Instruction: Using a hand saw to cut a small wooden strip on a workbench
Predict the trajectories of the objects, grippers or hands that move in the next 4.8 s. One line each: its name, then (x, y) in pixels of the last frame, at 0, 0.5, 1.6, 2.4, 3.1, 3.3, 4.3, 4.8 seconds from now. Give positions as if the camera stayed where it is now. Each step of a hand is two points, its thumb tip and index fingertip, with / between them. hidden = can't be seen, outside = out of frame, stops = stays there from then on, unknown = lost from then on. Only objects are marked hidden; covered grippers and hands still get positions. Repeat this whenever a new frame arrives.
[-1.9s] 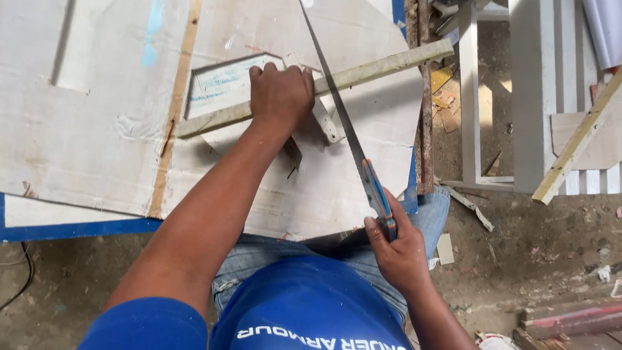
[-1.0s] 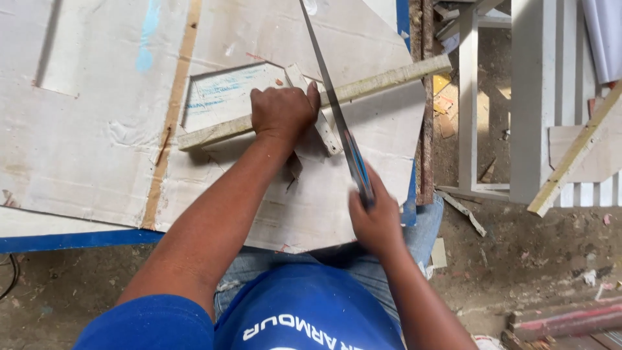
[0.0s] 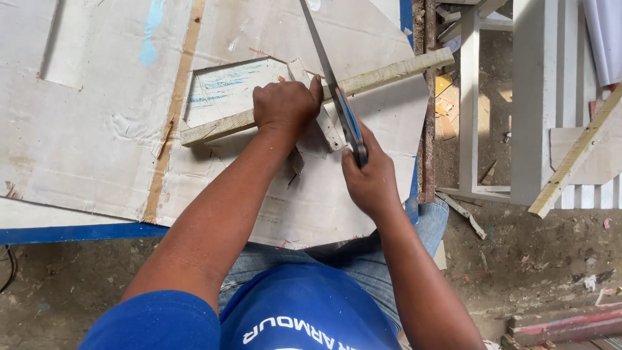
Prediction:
hand saw with blue handle: (328, 76) (357, 153) (330, 87) (336, 88) (330, 96) (344, 145) (368, 204) (328, 116)
short brown-sided wooden block: (287, 141) (287, 141) (283, 148) (274, 113) (272, 104) stops
left hand: (314, 77)/(296, 103) (314, 78)/(295, 105) (297, 187)/(292, 99) (310, 75)/(296, 83) (312, 76)/(303, 59) (296, 88)/(301, 61) (299, 90)/(301, 88) (304, 86)/(304, 92)
right hand: (349, 157)/(355, 126) (375, 234)/(383, 205) (354, 174)/(359, 144) (353, 174)/(359, 142) (346, 182)/(353, 151) (359, 227)/(368, 195) (384, 290)/(397, 260) (349, 217)/(358, 177)

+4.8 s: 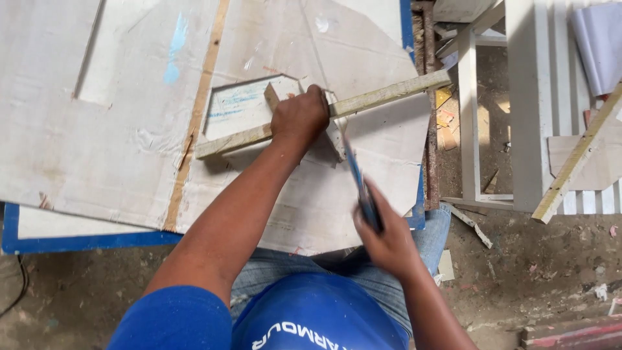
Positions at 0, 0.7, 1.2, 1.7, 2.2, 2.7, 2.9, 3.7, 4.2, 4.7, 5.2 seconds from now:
hand saw with blue handle: (339, 126) (348, 131) (351, 145) (378, 220) (351, 143) (346, 127) (344, 125) (355, 154) (340, 115) (374, 209) (357, 169)
right hand: (360, 220)/(368, 183) (363, 211)/(372, 183) (368, 226)/(374, 198) (394, 296)/(407, 269) (369, 226)/(375, 197) (368, 212)/(374, 184) (367, 209)/(373, 179) (372, 235)/(380, 206) (360, 195)/(366, 166) (391, 286)/(404, 255) (376, 251)/(384, 221)

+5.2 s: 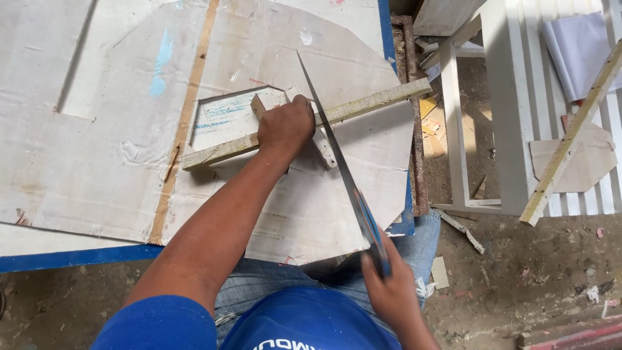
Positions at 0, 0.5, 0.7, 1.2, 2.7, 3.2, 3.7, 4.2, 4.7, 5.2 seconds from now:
hand saw with blue handle: (345, 173) (320, 113) (324, 112) (337, 117) (356, 178) (334, 114) (369, 209) (362, 187) (330, 104) (368, 203)
left hand: (299, 108)/(300, 114) (304, 104)/(300, 114) (307, 106)/(302, 112) (323, 109)/(311, 110) (324, 116)/(313, 130) (321, 115)/(313, 123) (325, 114)/(313, 130) (324, 114)/(314, 129) (322, 113)/(314, 122) (324, 114)/(314, 130)
right hand: (366, 255)/(374, 225) (345, 192)/(347, 161) (345, 191)/(349, 161) (356, 197)/(362, 168) (376, 262)/(384, 231) (357, 200)/(363, 172) (385, 284)/(394, 254) (378, 274)/(386, 247) (348, 189)/(357, 158) (384, 280)/(390, 258)

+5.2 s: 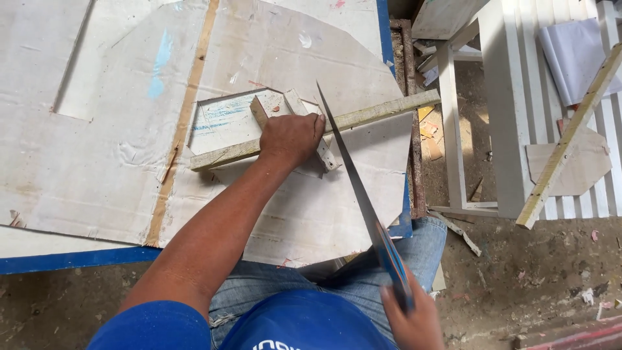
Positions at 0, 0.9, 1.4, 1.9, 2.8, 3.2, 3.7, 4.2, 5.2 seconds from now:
hand saw with blue handle: (365, 206) (330, 108) (371, 226) (348, 166) (372, 234) (324, 100) (367, 203) (372, 223) (361, 196)
right hand: (381, 283)/(387, 261) (348, 194)/(356, 167) (389, 307)/(400, 286) (369, 252)/(373, 225) (407, 307)/(396, 295) (347, 184)/(350, 157) (383, 278)/(392, 255) (394, 308)/(402, 281) (378, 272)/(380, 259)

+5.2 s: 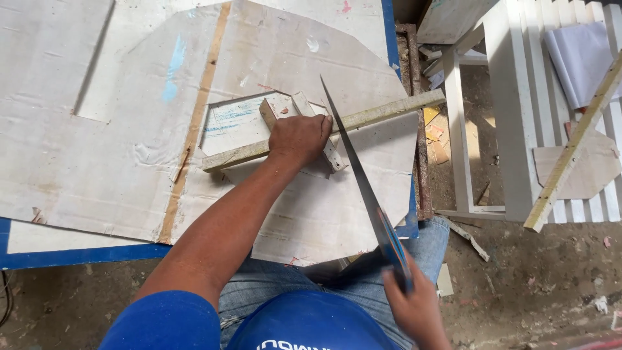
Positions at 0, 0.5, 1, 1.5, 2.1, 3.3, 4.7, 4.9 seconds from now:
hand saw with blue handle: (367, 194) (381, 229) (340, 117) (370, 200) (384, 241) (352, 152) (340, 116) (366, 190)
right hand: (385, 270)/(386, 257) (412, 303)/(409, 283) (360, 196)/(362, 168) (387, 279)/(391, 270) (403, 321)/(414, 295) (368, 233)/(374, 204) (359, 198)/(367, 172) (381, 272)/(384, 263)

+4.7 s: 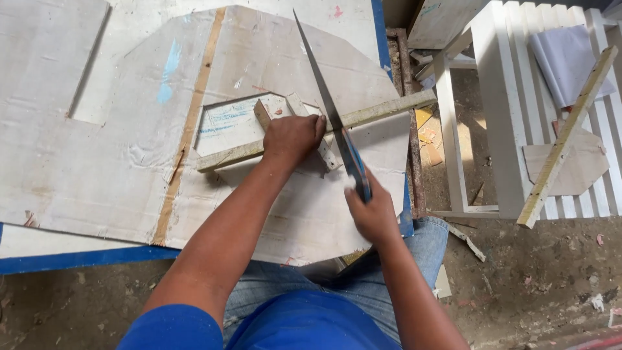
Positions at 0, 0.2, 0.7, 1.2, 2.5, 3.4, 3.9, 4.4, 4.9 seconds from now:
hand saw with blue handle: (333, 115) (360, 188) (330, 106) (372, 209) (381, 233) (369, 215) (368, 204) (330, 106) (371, 212)
right hand: (353, 195)/(361, 170) (376, 268)/(380, 260) (348, 182)/(350, 156) (393, 288)/(398, 277) (415, 311)/(416, 301) (390, 291)/(394, 279) (387, 282)/(393, 279) (352, 185)/(360, 159) (392, 291)/(401, 283)

